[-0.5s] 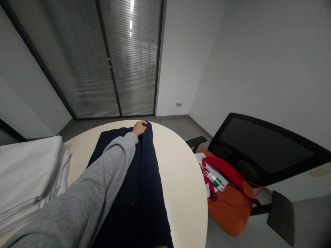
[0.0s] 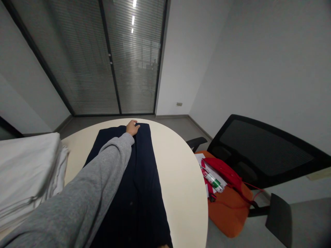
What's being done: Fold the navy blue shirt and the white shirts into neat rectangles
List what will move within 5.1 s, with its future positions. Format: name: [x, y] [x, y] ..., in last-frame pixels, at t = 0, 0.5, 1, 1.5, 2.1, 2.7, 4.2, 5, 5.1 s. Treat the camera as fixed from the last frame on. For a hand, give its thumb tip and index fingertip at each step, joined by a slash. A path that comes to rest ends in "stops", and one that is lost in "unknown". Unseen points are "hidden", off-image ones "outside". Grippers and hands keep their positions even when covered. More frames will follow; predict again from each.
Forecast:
navy blue shirt: [134, 185] [133, 184] [133, 182] [136, 185] [137, 180] [118, 201] [104, 220] [101, 218] [101, 217]
left hand: [139, 126]/[137, 122] [138, 129]/[138, 126] [141, 128]/[140, 123] [156, 139]/[151, 132] [156, 128]/[153, 124] [128, 209]/[136, 189] outside/[30, 247] outside outside

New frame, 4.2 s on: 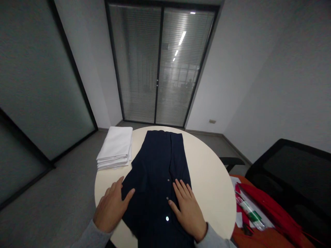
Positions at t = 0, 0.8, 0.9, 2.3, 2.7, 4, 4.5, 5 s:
navy blue shirt: [157, 180] [155, 179] [155, 179] [165, 175] [172, 173] [170, 171] stops
left hand: [132, 188]/[126, 177] [119, 190]/[118, 178] [120, 186]/[118, 177] [142, 196]/[153, 187] [172, 229]/[182, 223] [173, 132]/[171, 134] [179, 132]/[178, 133] [178, 133]/[175, 131]
right hand: [169, 200]/[172, 183] [169, 203]/[167, 187] [169, 203]/[167, 187] [165, 202]/[163, 183] [168, 193]/[163, 187] unknown

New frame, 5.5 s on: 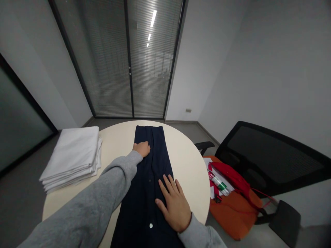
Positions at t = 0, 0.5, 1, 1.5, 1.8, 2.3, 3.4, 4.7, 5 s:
navy blue shirt: [149, 176] [149, 178] [149, 188] [148, 191] [148, 188] [149, 188] [148, 187] [148, 188] [146, 197]
left hand: [150, 146]/[147, 146] [153, 158]/[151, 148] outside/[137, 242] [129, 246]/outside [130, 224]/[129, 215] [128, 223]/[132, 213] outside/[124, 214] outside/[129, 240] outside
right hand: [157, 200]/[158, 181] [160, 198]/[159, 181] outside [171, 247]/[168, 240] [167, 224]/[168, 212] outside/[161, 234] [172, 240]/[170, 219] outside/[168, 235] outside

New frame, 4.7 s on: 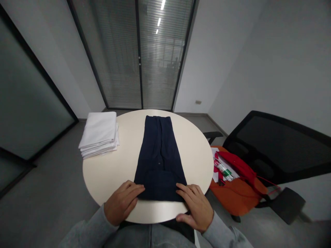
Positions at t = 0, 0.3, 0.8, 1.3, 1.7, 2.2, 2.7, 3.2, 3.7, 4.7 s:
navy blue shirt: [159, 160] [158, 165] [158, 174] [157, 173] [159, 158] [157, 144] [157, 138] [156, 138] [157, 139] [160, 141]
left hand: [135, 196]/[146, 190] [135, 201]/[141, 195] [130, 194]/[135, 183] [138, 206]/[134, 176] [144, 155]/[139, 143] [149, 123]/[145, 122] [144, 119]/[143, 118] [145, 118]/[144, 115] [154, 123]/[155, 120] [151, 121]/[152, 120]
right hand: [176, 225]/[176, 193] [180, 214]/[178, 203] [184, 200]/[184, 198] [183, 190]/[183, 184] [177, 149]/[178, 145] [165, 123]/[166, 124] [166, 119]/[165, 119] [164, 118]/[164, 117] [156, 125]/[157, 120] [168, 129]/[164, 126]

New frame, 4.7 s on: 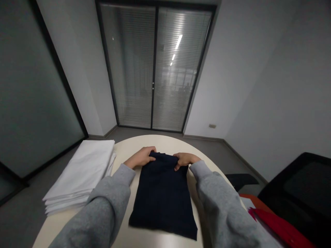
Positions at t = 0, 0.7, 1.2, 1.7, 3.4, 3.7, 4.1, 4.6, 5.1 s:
navy blue shirt: [163, 193] [154, 214] [154, 219] [161, 224] [199, 177] [203, 170] [204, 169] [206, 175] [206, 175]
white shirt: [84, 167] [84, 167] [84, 167] [84, 167] [84, 167] [84, 167] [84, 167] [82, 167] [98, 153]
left hand: [154, 159]/[156, 157] [165, 224]/[168, 199] [124, 193]/[132, 183] [164, 225]/[169, 200] [136, 190]/[138, 180] [137, 191]/[139, 181] [135, 195]/[140, 183] [93, 181]/[94, 170] [69, 149]/[86, 142]
right hand: [176, 171]/[172, 164] [176, 215]/[169, 197] [179, 237]/[169, 212] [158, 243]/[162, 209] [208, 173]/[209, 172] [208, 163]/[214, 157] [190, 168]/[195, 160] [148, 203]/[148, 188] [161, 193]/[157, 183]

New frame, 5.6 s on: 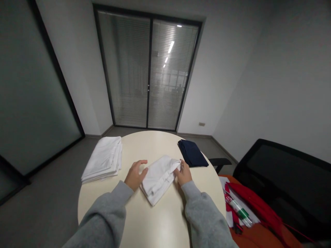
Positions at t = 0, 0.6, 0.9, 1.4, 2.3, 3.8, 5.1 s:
white shirt: [159, 178] [155, 179] [155, 177] [155, 177] [154, 205] [155, 188] [157, 186]
left hand: [147, 170]/[148, 164] [142, 155]/[143, 154] [141, 152]/[139, 147] [150, 179]/[151, 171] unknown
right hand: [173, 169]/[175, 162] [178, 182]/[178, 172] [178, 190]/[179, 182] [168, 177]/[169, 163] outside/[169, 247] [164, 160]/[162, 159] [155, 178]/[156, 165]

